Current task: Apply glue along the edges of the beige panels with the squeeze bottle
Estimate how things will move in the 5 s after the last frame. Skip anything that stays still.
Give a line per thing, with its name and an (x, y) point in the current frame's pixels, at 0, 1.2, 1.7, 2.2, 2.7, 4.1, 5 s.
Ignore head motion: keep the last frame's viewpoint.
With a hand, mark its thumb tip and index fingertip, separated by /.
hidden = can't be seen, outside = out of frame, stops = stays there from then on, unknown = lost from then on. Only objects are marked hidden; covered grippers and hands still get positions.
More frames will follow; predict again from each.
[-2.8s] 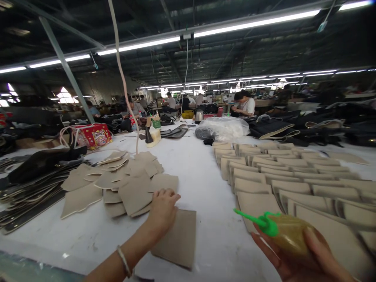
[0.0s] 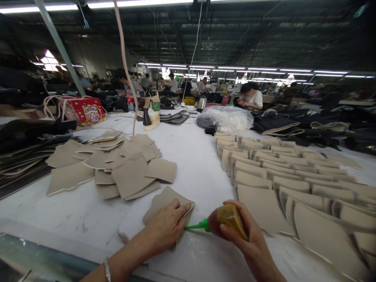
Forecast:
glue squeeze bottle with green nozzle: (226, 222) (229, 236) (226, 241) (231, 239) (234, 221) (230, 217) (228, 246)
right hand: (224, 219)/(228, 203) (225, 239)/(229, 217) (225, 243)/(227, 219) (227, 242)/(230, 220) (229, 223)/(236, 207) (227, 216)/(232, 203) (227, 241)/(231, 226)

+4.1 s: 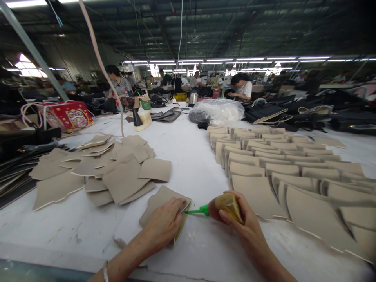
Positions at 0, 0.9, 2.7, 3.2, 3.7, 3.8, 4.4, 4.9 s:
glue squeeze bottle with green nozzle: (225, 209) (225, 237) hidden hidden hidden (314, 219) (292, 221) (289, 223)
beige panel: (165, 212) (165, 215) (275, 206) stops
beige panel: (155, 170) (155, 170) (155, 170) (157, 172) (180, 217) (181, 218) (177, 214) (176, 210)
left hand: (178, 212)/(188, 203) (177, 213)/(187, 203) (232, 206)/(228, 199) (151, 170)/(161, 168) (189, 223)/(189, 204) (192, 227)/(189, 210) (196, 230)/(195, 214) (189, 223)/(192, 217)
right hand: (222, 208)/(226, 195) (222, 233)/(226, 218) unknown

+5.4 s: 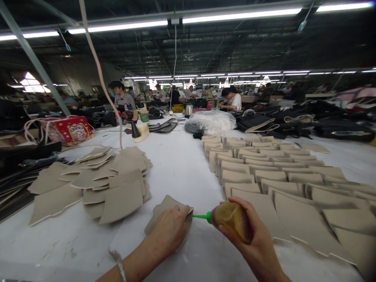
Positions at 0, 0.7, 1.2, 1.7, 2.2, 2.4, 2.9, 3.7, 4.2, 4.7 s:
glue squeeze bottle with green nozzle: (230, 220) (222, 214) (225, 216) (224, 222) (225, 225) (222, 232) (221, 237) (228, 221) (226, 223) (224, 242)
right hand: (223, 224)/(230, 202) (214, 218)/(221, 199) (218, 216)/(224, 200) (221, 220)/(225, 205) (219, 228)/(223, 210) (218, 234)/(221, 215) (219, 238)/(222, 218) (222, 225)/(229, 206) (221, 224)/(227, 205) (221, 238)/(226, 220)

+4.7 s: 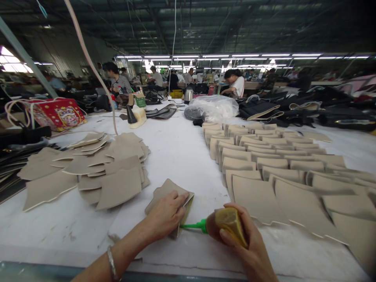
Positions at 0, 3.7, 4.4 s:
glue squeeze bottle with green nozzle: (226, 226) hidden (249, 217)
beige panel: (170, 205) (257, 201) (257, 201)
beige panel: (119, 187) (161, 216) (161, 213)
left hand: (183, 204)/(191, 195) (170, 229)/(172, 214) (175, 227)/(179, 220)

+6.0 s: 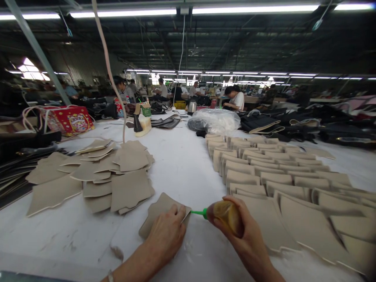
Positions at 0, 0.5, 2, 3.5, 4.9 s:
glue squeeze bottle with green nozzle: (224, 217) (227, 214) (223, 247) (225, 240) (221, 245)
right hand: (217, 219)/(224, 201) (221, 217)/(227, 201) (222, 247)/(223, 222) (223, 240)/(226, 217) (221, 247)/(223, 220)

